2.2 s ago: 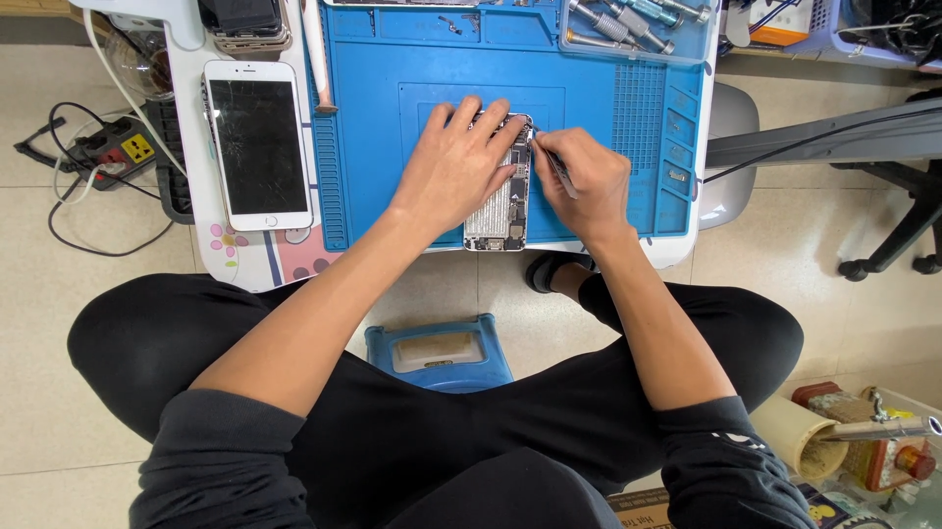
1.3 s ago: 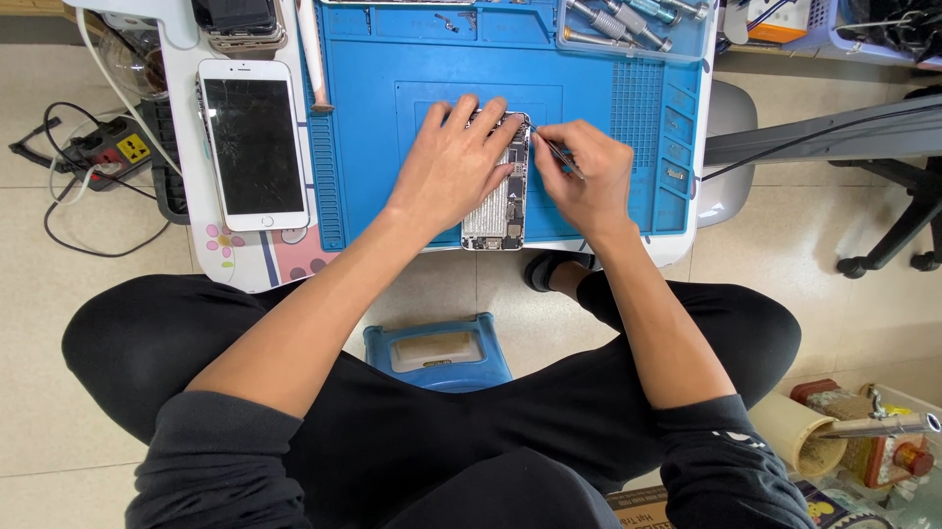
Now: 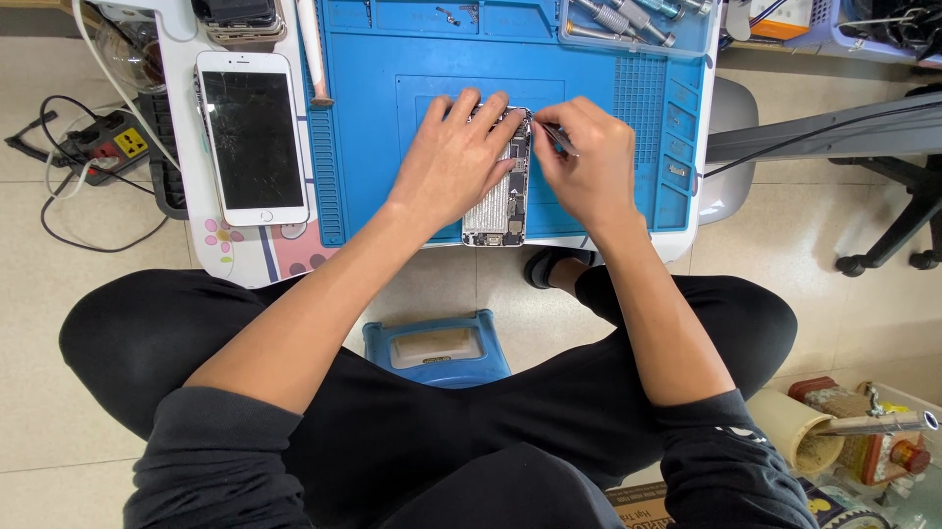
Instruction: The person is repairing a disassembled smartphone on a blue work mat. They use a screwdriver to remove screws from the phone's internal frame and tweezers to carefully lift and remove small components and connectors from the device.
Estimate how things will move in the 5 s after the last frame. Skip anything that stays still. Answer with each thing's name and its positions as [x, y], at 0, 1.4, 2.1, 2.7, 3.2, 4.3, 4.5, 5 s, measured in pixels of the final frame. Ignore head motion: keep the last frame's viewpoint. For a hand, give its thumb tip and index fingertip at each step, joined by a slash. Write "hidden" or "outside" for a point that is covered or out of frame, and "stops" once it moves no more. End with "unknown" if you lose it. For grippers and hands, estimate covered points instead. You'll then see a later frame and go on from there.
metal tweezers: [556, 138] [554, 130] [602, 105] [565, 127] stops
left hand: [511, 161]/[515, 109] [513, 162]/[516, 109] [531, 202]/[517, 110] [508, 201]/[516, 115] stops
right hand: [539, 122]/[536, 124] [534, 118]/[535, 120] [589, 121]/[579, 74] [557, 124]/[553, 118] [554, 126]/[546, 120] stops

